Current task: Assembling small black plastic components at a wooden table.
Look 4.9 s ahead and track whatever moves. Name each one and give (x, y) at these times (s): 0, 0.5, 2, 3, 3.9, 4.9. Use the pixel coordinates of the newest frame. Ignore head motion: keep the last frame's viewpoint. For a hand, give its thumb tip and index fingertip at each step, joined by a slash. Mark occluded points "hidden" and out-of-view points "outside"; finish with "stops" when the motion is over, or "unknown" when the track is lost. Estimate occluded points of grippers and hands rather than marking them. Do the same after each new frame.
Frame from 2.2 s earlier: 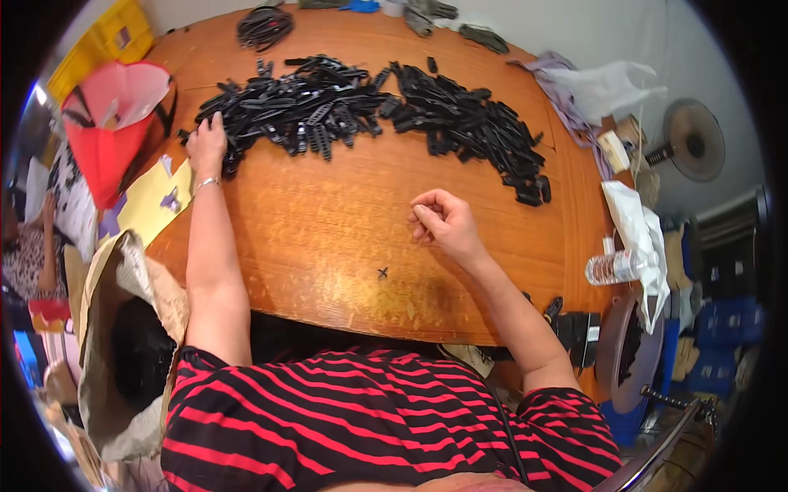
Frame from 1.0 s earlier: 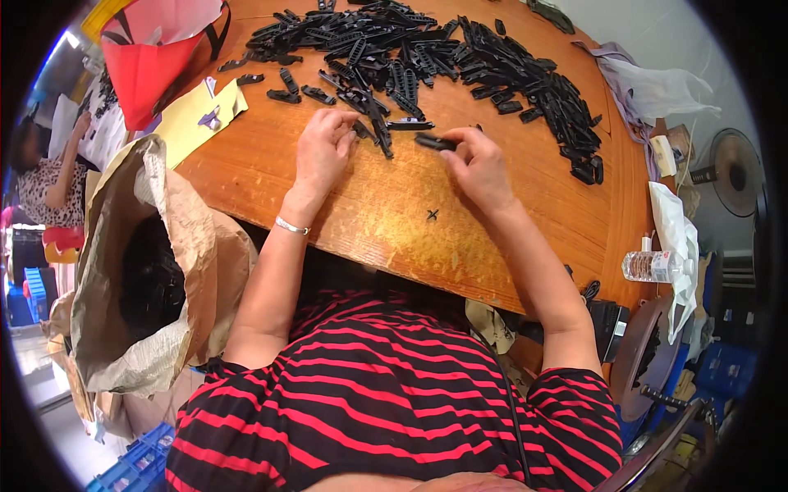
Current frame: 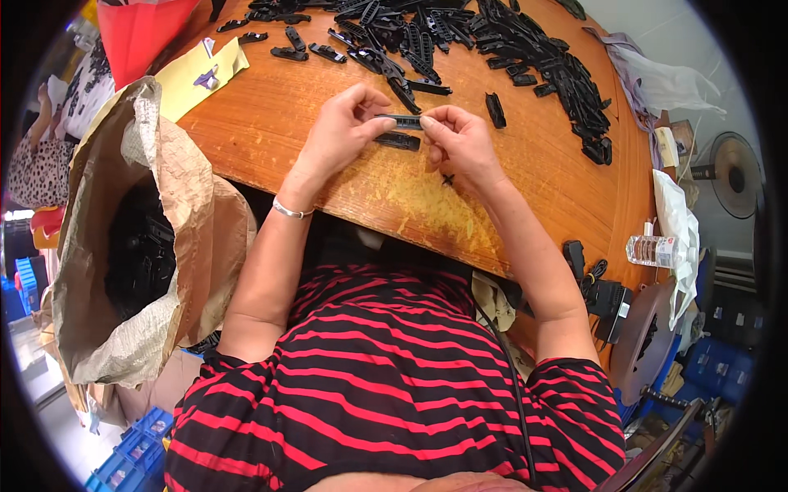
black slotted plastic clip: (404, 121) (400, 136) (401, 160) stops
black slotted plastic clip: hidden (405, 95) (404, 97) (415, 115) (410, 132) (405, 148)
black plastic cover piece: (495, 109) (495, 109) (489, 98) (407, 133) (408, 138) hidden
left hand: (393, 121)/(386, 110) (391, 122)/(381, 124) (390, 106)/(395, 93) (405, 112)/(398, 107) (402, 120)/(385, 118) (398, 99)/(404, 85)
right hand: (422, 118)/(420, 121) (417, 130)/(422, 133) (477, 114)/(489, 110) (422, 117)/(428, 112) (419, 128)/(434, 136) (569, 138)/(569, 120)

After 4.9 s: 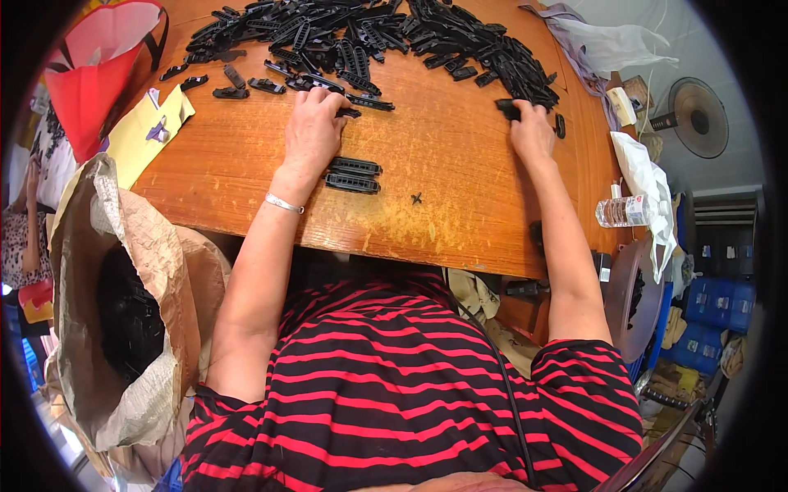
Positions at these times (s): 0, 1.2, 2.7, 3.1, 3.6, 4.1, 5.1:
black slotted plastic clip: (346, 112) (331, 113) (361, 131) (358, 136) (360, 156) stops
black slotted plastic clip: hidden hidden (366, 101) (366, 101) (369, 102) (363, 105) (363, 122)
black plastic cover piece: (507, 108) (349, 141) (361, 136) (360, 141) hidden hidden hidden
black plastic cover piece: hidden (445, 101) (445, 101) (445, 101) (431, 104) (417, 107) (361, 132)
left hand: (341, 118)/(345, 103) (357, 100)/(336, 101) (350, 118)/(342, 118) (349, 123)/(339, 123) (358, 112)/(354, 102) (350, 109)/(338, 107) (356, 108)/(346, 110)
right hand: (519, 120)/(516, 102) (365, 129)/(367, 114) (371, 123)/(376, 129) (367, 127)/(384, 131) (424, 112)/(432, 110) (419, 119)/(431, 108) (377, 116)/(381, 124)

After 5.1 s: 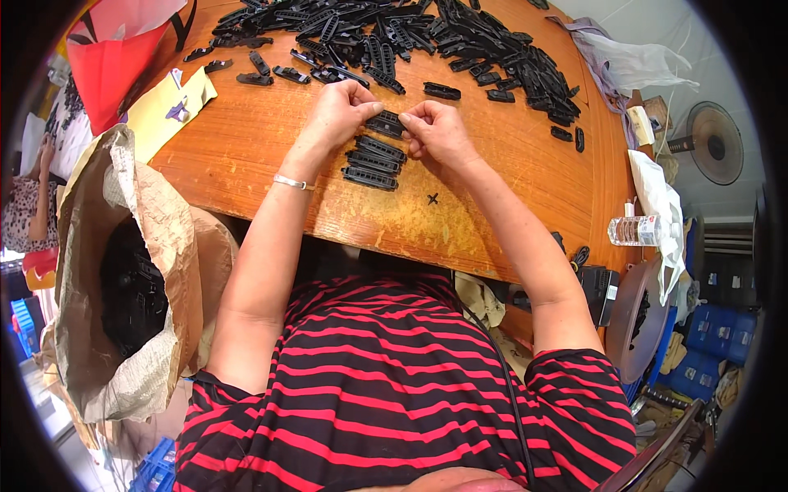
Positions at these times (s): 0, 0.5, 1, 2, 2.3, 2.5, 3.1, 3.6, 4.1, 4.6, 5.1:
black slotted plastic clip: (385, 119) (386, 122) (385, 137) stops
black slotted plastic clip: hidden hidden hidden (344, 82) (350, 80) (358, 83) (387, 112) (383, 116) (383, 133) stops
black slotted plastic clip: hidden hidden hidden hidden hidden hidden (349, 81) (349, 81) (349, 81) (354, 92) (351, 97)
black plastic cover piece: (442, 91) (442, 91) (442, 91) (440, 91) (405, 114) (385, 122) (385, 122) (383, 124) hidden hidden hidden
black plastic cover piece: hidden hidden hidden hidden (501, 95) (501, 95) (501, 95) (501, 95) (501, 95) (497, 99) (396, 116)
left hand: (379, 105)/(368, 106) (376, 109)/(365, 109) (357, 112)/(350, 110) (334, 94)/(332, 85) (342, 82)/(341, 77) (356, 88)/(356, 80) (373, 106)/(369, 105) (368, 110)/(357, 111) (368, 118)/(355, 118) (349, 94)/(344, 81) (352, 104)/(342, 92)
right hand: (399, 114)/(403, 123) (394, 121)/(407, 128) (513, 110)/(511, 111) (447, 96)/(452, 83) (403, 120)/(409, 107) (396, 108)/(398, 99) (402, 107)/(404, 111) (395, 113)/(407, 120) (404, 129)/(414, 135) (502, 106)/(505, 94) (406, 104)/(405, 112)

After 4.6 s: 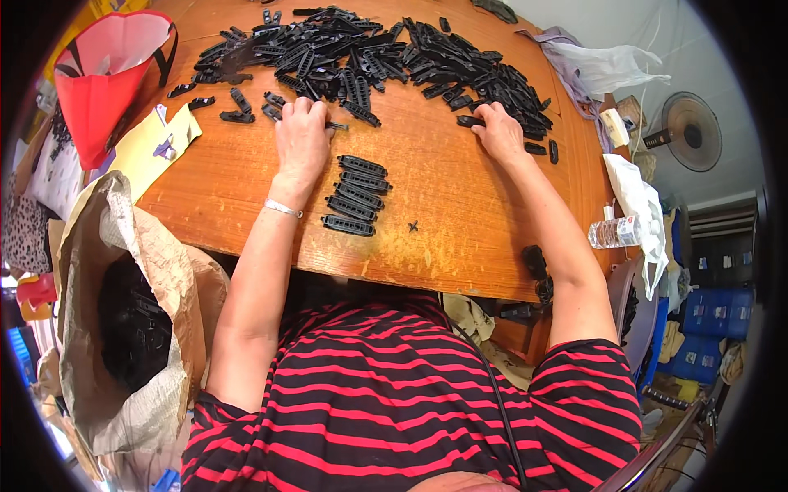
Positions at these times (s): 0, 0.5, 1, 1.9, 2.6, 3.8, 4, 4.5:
black slotted plastic clip: (332, 125) (330, 131) (356, 130) (364, 146) (368, 154) stops
black slotted plastic clip: hidden hidden hidden (362, 114) (364, 115) (373, 118) (373, 124) (369, 129)
black plastic cover piece: (470, 121) (374, 146) (367, 150) (363, 152) hidden hidden hidden hidden
black plastic cover piece: hidden hidden hidden hidden (445, 96) (367, 134) stops
left hand: (328, 127)/(322, 114) (330, 137)/(320, 126) (356, 133)/(351, 112) (354, 137)/(344, 137) (353, 113)/(356, 100) (358, 103)/(348, 105) (362, 117)/(352, 117) (358, 127)/(340, 128)
right hand: (475, 127)/(478, 114) (382, 133)/(382, 141) (376, 122)/(376, 129) (375, 141)/(388, 149) (446, 106)/(442, 97) (384, 108)/(385, 117) (380, 114)/(388, 123) (371, 120)/(383, 127)

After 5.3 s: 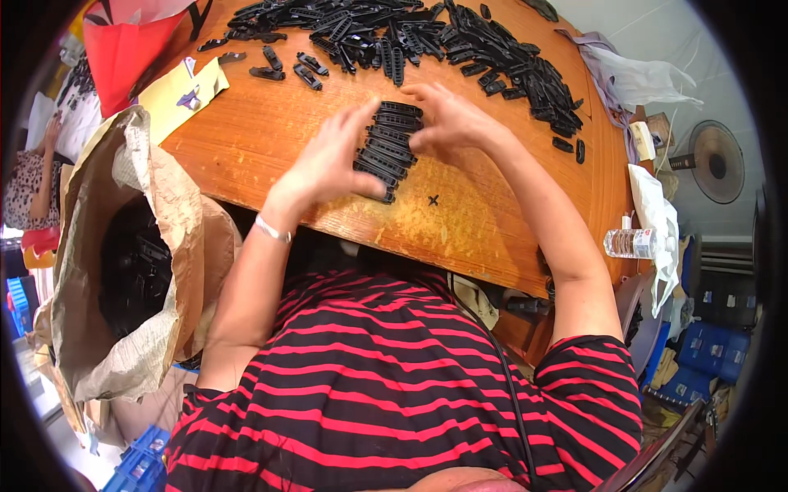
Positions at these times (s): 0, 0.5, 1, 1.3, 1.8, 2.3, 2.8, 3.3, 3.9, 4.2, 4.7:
black slotted plastic clip: (379, 196) (383, 185) (396, 181) hidden hidden hidden hidden hidden hidden hidden hidden
black slotted plastic clip: (376, 175) (383, 173) (391, 171) hidden hidden hidden hidden hidden hidden hidden hidden
bunch of black plastic clips: (388, 150) (391, 147) (398, 145) (396, 142) (359, 111) hidden hidden hidden hidden hidden hidden
left hand: (375, 181)/(372, 97) (386, 195)/(389, 116) (399, 184)/(405, 119) (400, 167)/(403, 111) (373, 159)/(366, 66) (128, 285)/(99, 241) (303, 86)/(272, 60) (267, 30)/(239, 29) (253, 18)/(228, 16) (256, 20)/(235, 20) (335, 32)/(323, 21)
right hand: (415, 138)/(411, 93) (413, 156)/(393, 96) (410, 143)/(397, 103) (399, 125)/(386, 112) (404, 73)/(361, 50) (117, 200)/(113, 189) (424, 111)/(418, 110) (436, 130)/(436, 129) stops

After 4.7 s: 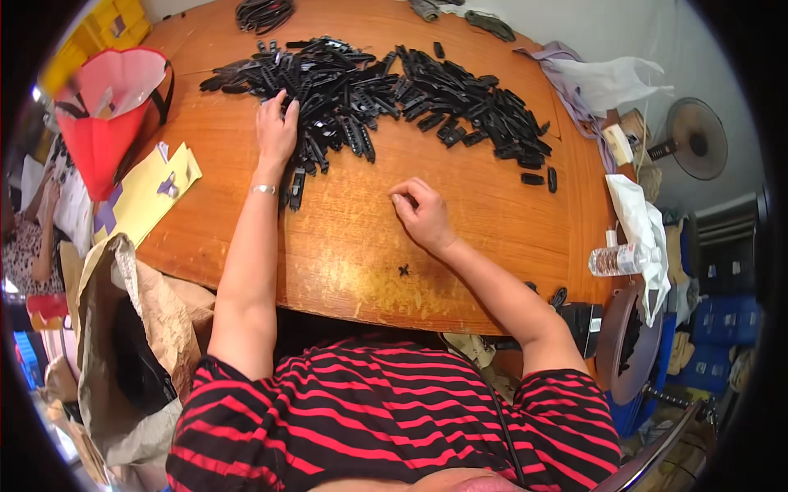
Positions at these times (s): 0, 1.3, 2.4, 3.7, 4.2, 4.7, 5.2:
black slotted plastic clip: hidden (316, 190) (350, 222) (318, 281) hidden hidden hidden
black plastic cover piece: hidden (346, 227) (351, 230) (326, 288) hidden hidden hidden
black plastic cover piece: hidden (445, 161) (445, 161) (445, 161) (407, 175) (322, 252) (333, 246)
black slotted plastic clip: hidden hidden hidden (280, 236) (280, 236) (281, 218) (318, 235)
left hand: (293, 102)/(281, 91) (316, 200)/(312, 187) (338, 220)/(332, 218) (300, 292)/(290, 281) (205, 386)/(190, 380) (285, 229)/(271, 224) (319, 240)/(309, 232)
right hand: (399, 193)/(400, 192) (361, 217)/(357, 210) (357, 214)/(372, 221) (429, 166)/(436, 164) (420, 172)/(420, 163) (337, 238)/(333, 228) (332, 216)/(339, 220)

